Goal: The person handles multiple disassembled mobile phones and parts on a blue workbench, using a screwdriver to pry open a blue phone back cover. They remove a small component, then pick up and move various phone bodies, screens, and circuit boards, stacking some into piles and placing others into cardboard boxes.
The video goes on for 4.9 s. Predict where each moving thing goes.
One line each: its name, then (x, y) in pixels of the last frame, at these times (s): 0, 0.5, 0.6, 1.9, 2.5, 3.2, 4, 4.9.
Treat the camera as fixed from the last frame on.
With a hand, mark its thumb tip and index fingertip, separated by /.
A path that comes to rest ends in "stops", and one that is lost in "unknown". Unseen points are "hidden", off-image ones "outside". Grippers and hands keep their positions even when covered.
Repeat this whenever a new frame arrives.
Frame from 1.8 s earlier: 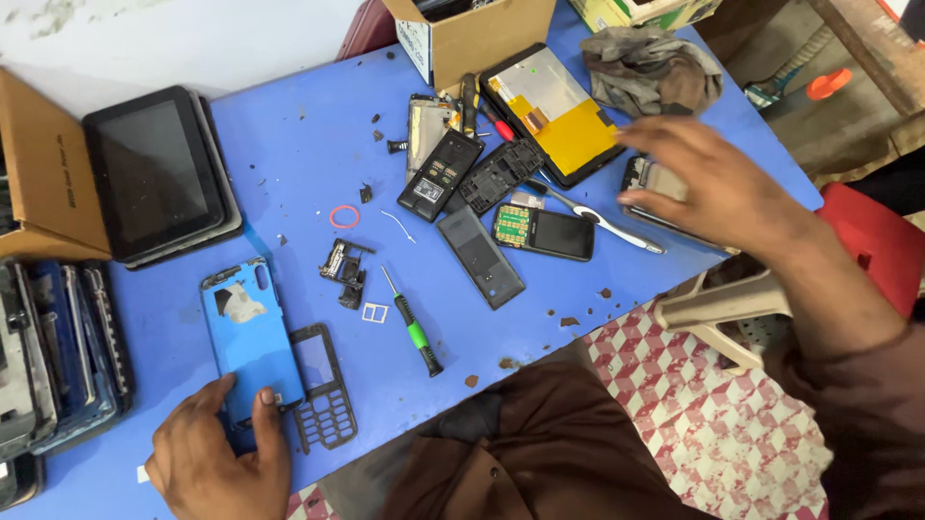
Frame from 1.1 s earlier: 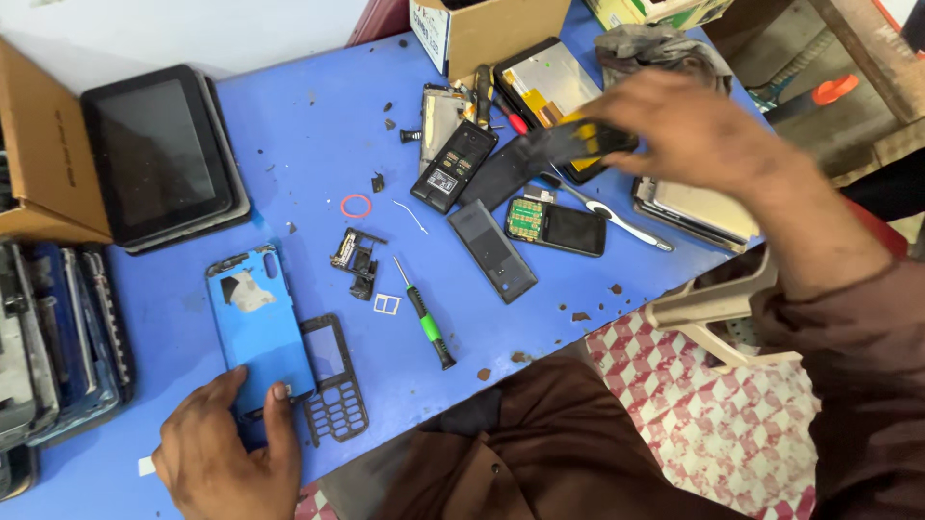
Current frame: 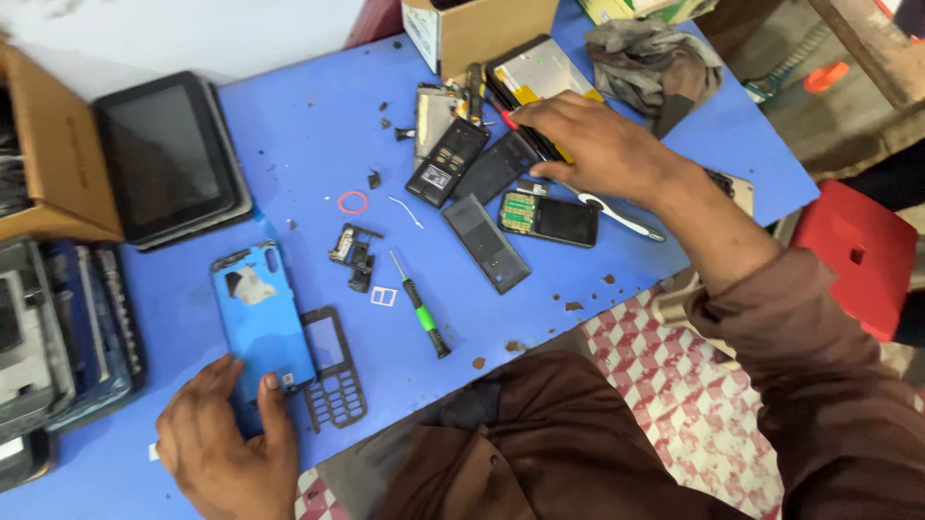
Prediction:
dark rounded phone back cover: (494, 169) (522, 156) (535, 135) (485, 247) (510, 272) (509, 279) (730, 159) (702, 176)
left hand: (267, 378)/(239, 373) (262, 381)/(230, 372) (264, 380)/(234, 375) (272, 377)/(239, 373) (275, 378)/(241, 375) (273, 380)/(242, 376) (268, 391)/(241, 396) (263, 379)/(232, 378)
right hand: (536, 178)/(516, 116) (559, 165)/(533, 102) (571, 152)/(547, 71) (487, 302)/(502, 253) (533, 313)/(531, 256) (527, 313)/(524, 259) (738, 193)/(762, 145) (558, 199)/(551, 151)

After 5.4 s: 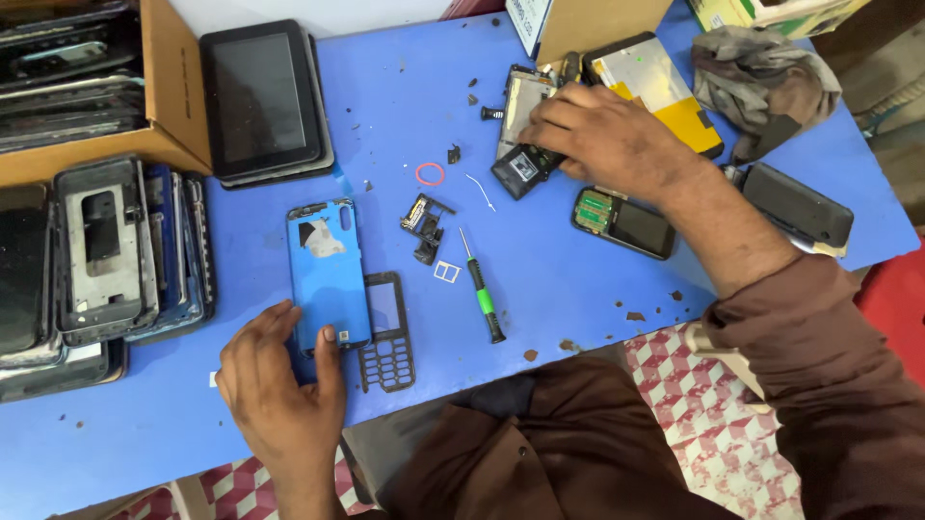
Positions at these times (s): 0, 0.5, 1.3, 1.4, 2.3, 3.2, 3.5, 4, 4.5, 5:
blue smartphone back cover: (328, 276) (328, 276) (328, 276) (328, 276) (318, 290) outside outside outside stops
black keypad phone with open battery bay: (532, 159) (530, 143) (555, 116) (565, 128) (596, 258) (588, 248) (580, 244) (594, 243) (536, 319) (598, 242)
smartphone screen with metal backing: (523, 104) (516, 112) (529, 126) (544, 145) (563, 262) (553, 255) (544, 253) (559, 251) (436, 375) outside
left hand: (327, 331)/(293, 314) (325, 332)/(292, 314) (323, 330)/(292, 315) (323, 330)/(291, 315) (351, 350)/(253, 313) outside outside (274, 422)/(250, 415) (421, 421)/(438, 351) outside
right hand: (571, 173)/(527, 137) (540, 124)/(496, 122) (558, 148)/(545, 95) (568, 172)/(570, 109) (561, 284)/(581, 214) (556, 273)/(573, 244) (550, 272)/(569, 241) (560, 268)/(562, 255) (523, 337)/(532, 294) (608, 232)/(587, 227)

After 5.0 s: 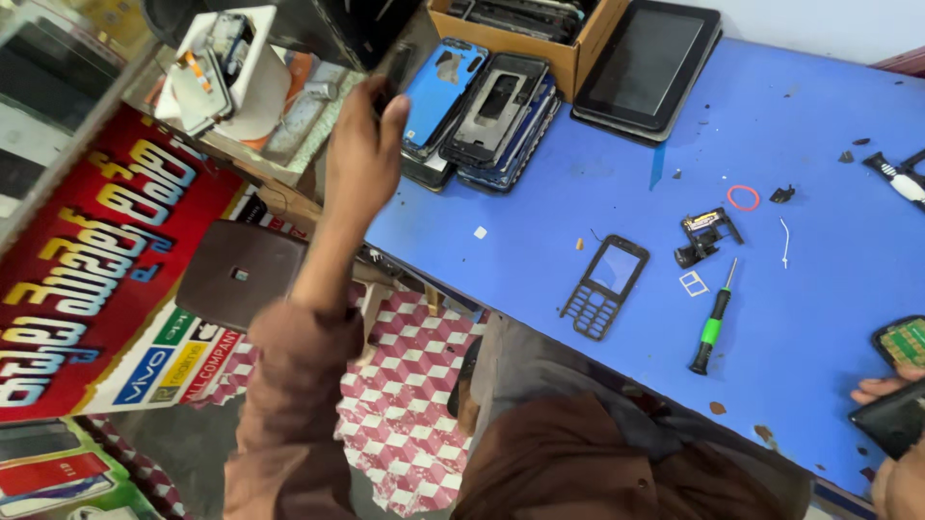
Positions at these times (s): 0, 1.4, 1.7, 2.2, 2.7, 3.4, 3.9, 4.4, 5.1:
black keypad phone with open battery bay: (893, 416) (889, 381) (781, 376) (477, 186) (469, 184) (684, 370) outside outside outside
smartphone screen with metal backing: (393, 79) (430, 77) stops
left hand: (400, 97)/(379, 78) (608, 285)/(592, 247) (725, 409)/(728, 395) (455, 240)/(452, 233) (451, 230)/(436, 221) (634, 369)/(612, 348) (657, 305)/(662, 274) (644, 284)/(639, 264) (641, 277)/(635, 263)
right hand: outside/(896, 390) (909, 380)/(896, 354) (833, 368)/(782, 318) (842, 370)/(873, 348) (858, 383)/(872, 358) (697, 426)/(752, 359) outside unknown

